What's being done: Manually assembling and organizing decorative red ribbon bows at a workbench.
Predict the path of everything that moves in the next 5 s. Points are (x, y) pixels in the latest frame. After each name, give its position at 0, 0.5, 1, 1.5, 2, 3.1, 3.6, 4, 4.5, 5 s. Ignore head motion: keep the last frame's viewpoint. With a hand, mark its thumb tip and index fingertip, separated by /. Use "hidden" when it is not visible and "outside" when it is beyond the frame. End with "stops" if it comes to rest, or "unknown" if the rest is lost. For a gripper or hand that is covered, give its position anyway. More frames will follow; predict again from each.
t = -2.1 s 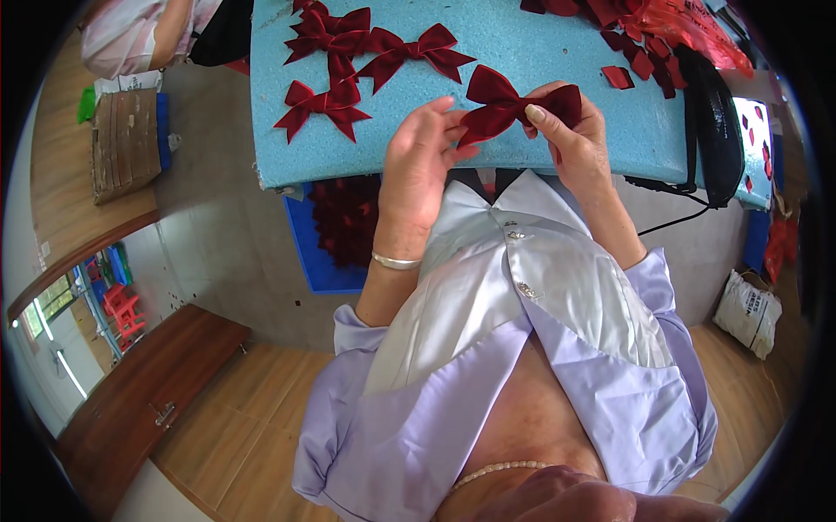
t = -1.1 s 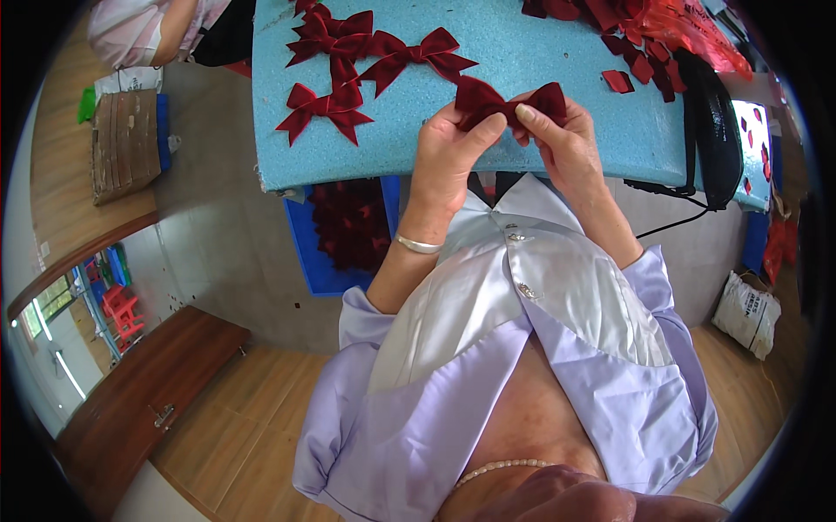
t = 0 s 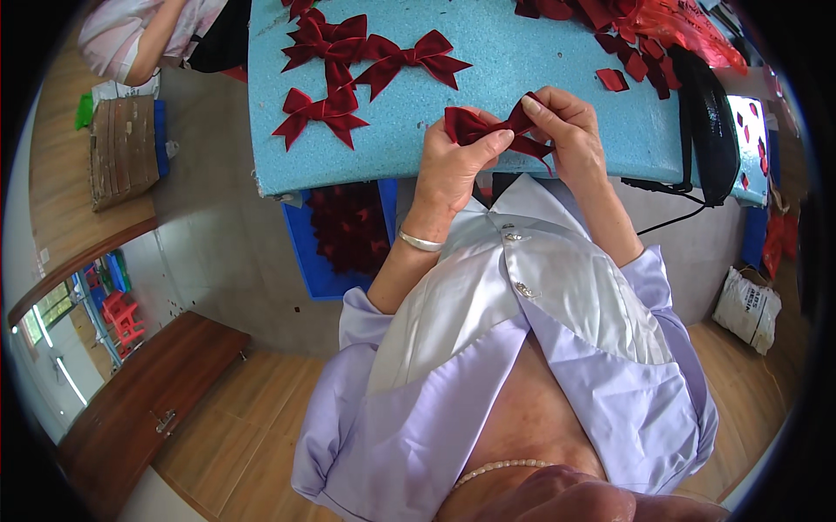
dark red velvet ribbon bow: (500, 130) (496, 131) (494, 140) (510, 147) (505, 143) (495, 135) (496, 136) (504, 125) (514, 118) (496, 131)
left hand: (509, 133)/(496, 122) (523, 146)/(513, 127) (508, 143)/(495, 139) (525, 151)/(515, 148) (523, 146)/(514, 145) (509, 140)/(499, 133) (511, 141)/(499, 132) (484, 132)/(486, 132) (411, 137)/(438, 133) (492, 133)/(485, 125)
right hand: (527, 108)/(526, 114) (483, 126)/(482, 109) (491, 83)/(485, 77) (454, 104)/(465, 110) (457, 123)/(474, 113) (524, 106)/(516, 124) (526, 110)/(514, 127) (535, 100)/(531, 118) (545, 90)/(545, 111) (536, 99)/(523, 122)

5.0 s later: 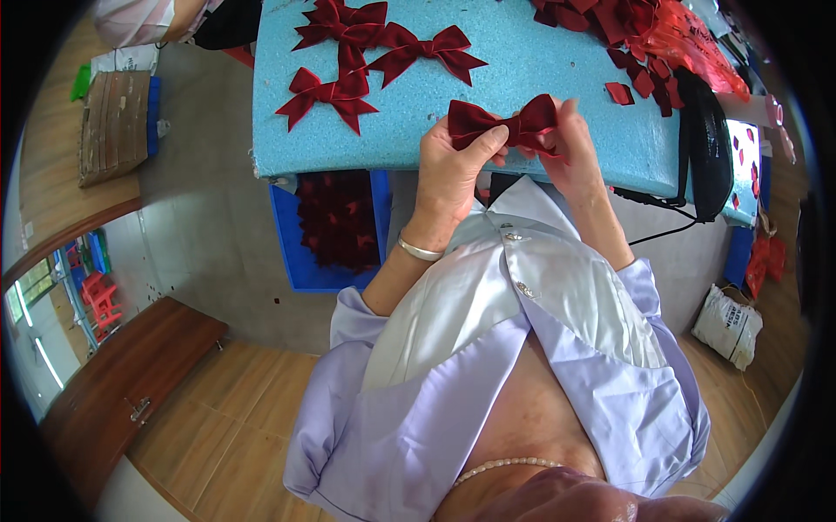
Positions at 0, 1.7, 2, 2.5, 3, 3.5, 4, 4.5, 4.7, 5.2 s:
dark red velvet ribbon bow: (508, 129) (464, 130) (460, 128) (463, 129) (469, 129) stops
left hand: (505, 131)/(497, 122) (475, 151)/(469, 123) (481, 155)/(472, 127) (485, 156)/(473, 127) (446, 159)/(447, 131) (462, 158)/(469, 129) (459, 151)/(466, 130) (461, 155)/(466, 132) (471, 163)/(478, 141) (473, 164)/(478, 142)
right hand: (549, 102)/(534, 123) (475, 79)/(461, 69) (465, 134)/(443, 102) (462, 132)/(443, 97) (535, 152)/(523, 112) (526, 180)/(529, 134) (505, 172)/(494, 154) (527, 190)/(506, 161) (514, 184)/(492, 153) (498, 178)/(487, 154)

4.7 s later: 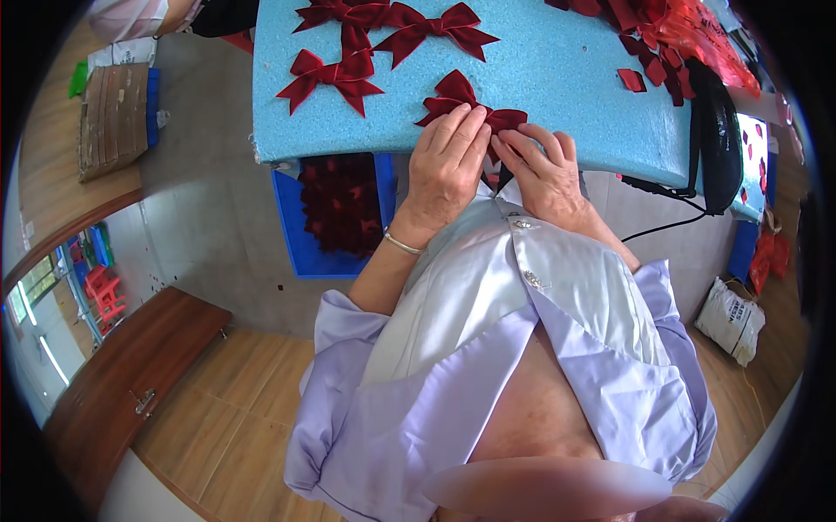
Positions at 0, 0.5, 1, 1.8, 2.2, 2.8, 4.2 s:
left hand: (479, 147)/(487, 124) (481, 148)/(486, 125) (477, 152)/(487, 133) (489, 154)/(487, 131) (488, 153)/(489, 136) (435, 105)/(421, 84) (438, 118)/(429, 87)
right hand: (522, 169)/(501, 137) (506, 163)/(496, 138) (524, 183)/(512, 157) (540, 119)/(535, 94) (551, 107)/(546, 95) (551, 114)/(539, 99) (548, 113)/(542, 86)

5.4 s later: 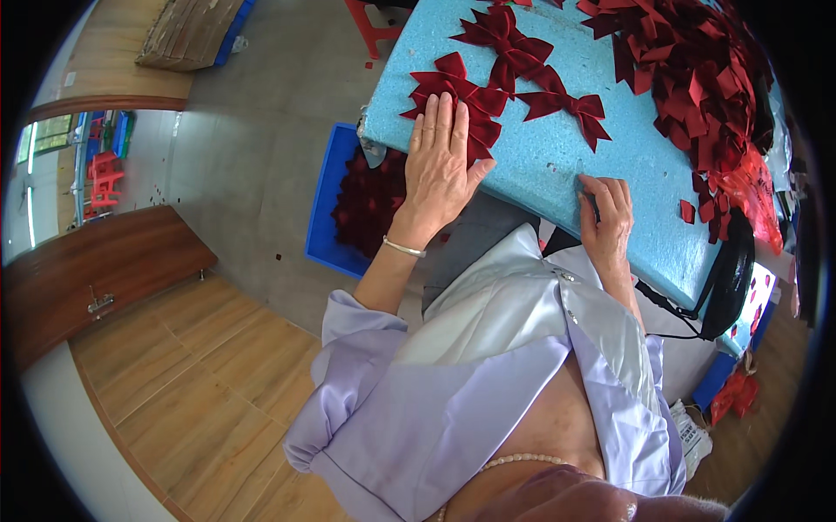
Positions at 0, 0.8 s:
right hand: (590, 197)/(587, 179) (569, 152)/(570, 117)

